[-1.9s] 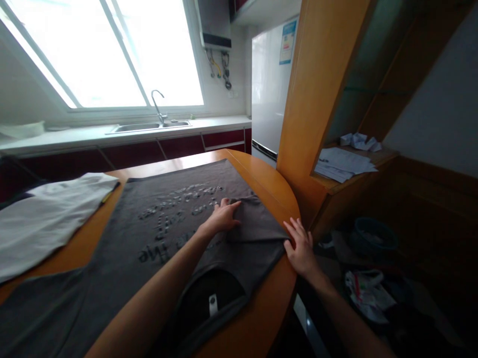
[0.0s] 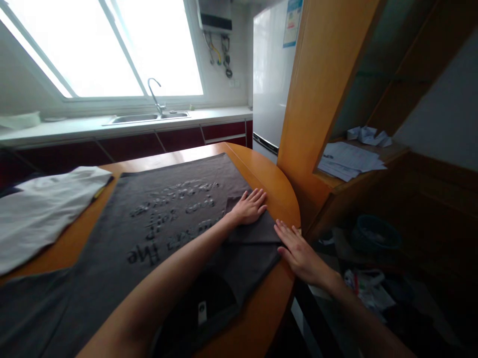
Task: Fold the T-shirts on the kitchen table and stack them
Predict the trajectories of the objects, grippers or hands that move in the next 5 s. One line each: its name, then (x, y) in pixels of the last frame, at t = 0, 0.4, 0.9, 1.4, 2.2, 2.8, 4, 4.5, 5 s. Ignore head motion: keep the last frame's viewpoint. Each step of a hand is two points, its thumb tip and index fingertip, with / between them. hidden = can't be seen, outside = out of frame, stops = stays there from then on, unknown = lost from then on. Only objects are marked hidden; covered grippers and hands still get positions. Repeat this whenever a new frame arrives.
left hand: (267, 207)/(267, 195) (263, 201)/(260, 187) (235, 175)/(233, 167) (154, 217)/(158, 198) (81, 268)/(92, 242) (86, 270)/(99, 246) (81, 272)/(99, 246) (25, 274)/(39, 255) unknown
right hand: (279, 246)/(275, 224) (268, 227)/(262, 210) (265, 211)/(265, 196) (249, 200)/(253, 188) (240, 215)/(246, 199) (227, 217)/(235, 198) (251, 201)/(254, 191) (230, 201)/(232, 184) (256, 224)/(252, 206)

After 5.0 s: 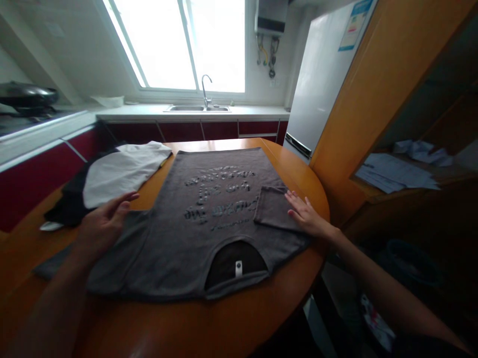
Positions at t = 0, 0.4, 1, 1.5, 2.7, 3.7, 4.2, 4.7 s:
right hand: (286, 210)/(283, 195) (242, 200)/(237, 186) (162, 246)/(155, 237) (168, 219)/(162, 228) (189, 230)/(181, 218) (192, 235)/(185, 229) (189, 232)/(185, 224) (181, 241)/(180, 224)

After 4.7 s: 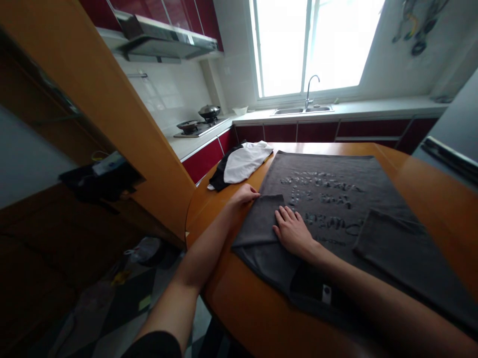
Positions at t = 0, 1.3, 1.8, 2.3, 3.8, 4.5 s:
left hand: (262, 196)/(258, 197) (255, 193)/(264, 191) (251, 193)/(263, 191) (250, 194)/(260, 192) (284, 208)/(287, 197) (288, 213)/(286, 196)
right hand: (275, 226)/(276, 211) (275, 226)/(276, 211) (282, 197)/(285, 190) (286, 199)/(292, 190) (384, 227)/(382, 213) unknown

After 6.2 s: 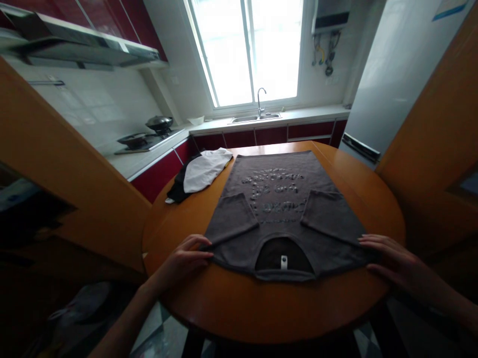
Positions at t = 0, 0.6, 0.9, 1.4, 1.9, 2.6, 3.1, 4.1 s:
dark gray T-shirt with lettering: (278, 199) (277, 197) (277, 197) (276, 198) (276, 198) (276, 188) (275, 185) (276, 182)
left hand: (205, 260)/(213, 257) (201, 258)/(213, 256) (200, 256)/(216, 255) (203, 254)/(215, 250) (205, 247)/(217, 247) (213, 189)/(213, 188) (223, 185)/(223, 187) (230, 175)/(228, 174)
right hand: (370, 264)/(361, 246) (373, 260)/(362, 255) (375, 261)/(361, 259) (374, 254)/(359, 251) (376, 246)/(362, 243) (342, 176)/(340, 177) (327, 176)/(328, 180) (320, 169)/(322, 170)

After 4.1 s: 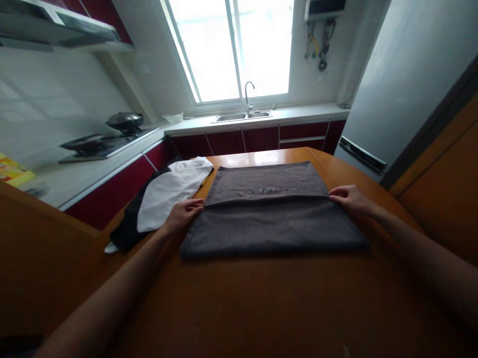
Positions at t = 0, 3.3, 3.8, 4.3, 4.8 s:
dark gray T-shirt with lettering: (269, 207) (262, 290) (262, 283) (268, 287) (268, 287)
left hand: (205, 207)/(204, 201) (159, 294)/(159, 290) (163, 289)/(163, 273) (256, 318)/(261, 270) outside/(265, 316)
right hand: (329, 197)/(329, 196) (367, 269)/(364, 269) (363, 262)/(361, 257) (281, 303)/(275, 260) outside/(279, 306)

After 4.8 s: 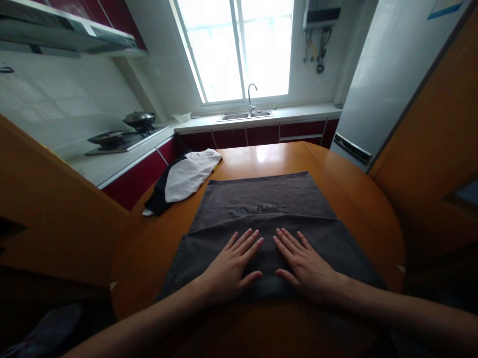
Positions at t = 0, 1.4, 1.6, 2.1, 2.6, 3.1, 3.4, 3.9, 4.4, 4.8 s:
dark gray T-shirt with lettering: (265, 229) (265, 229) (267, 230) (268, 231) (270, 266) (269, 222) (265, 224) (266, 229) (264, 225) (263, 214)
left hand: (258, 275)/(264, 241) (158, 309)/(180, 293) (155, 306)/(179, 293) (154, 306)/(173, 295) (107, 331)/(127, 324) (171, 204)/(173, 201) (201, 202)/(201, 202) (204, 201)/(203, 204) (202, 200)/(201, 201) (186, 196)/(184, 193)
right hand: (280, 270)/(274, 238) (381, 285)/(363, 276) (383, 285)/(363, 275) (387, 278)/(369, 272) (458, 275)/(430, 263) (351, 179)/(346, 176) (317, 184)/(315, 184) (314, 187)/(314, 186) (312, 183)/(315, 184) (328, 173)/(332, 171)

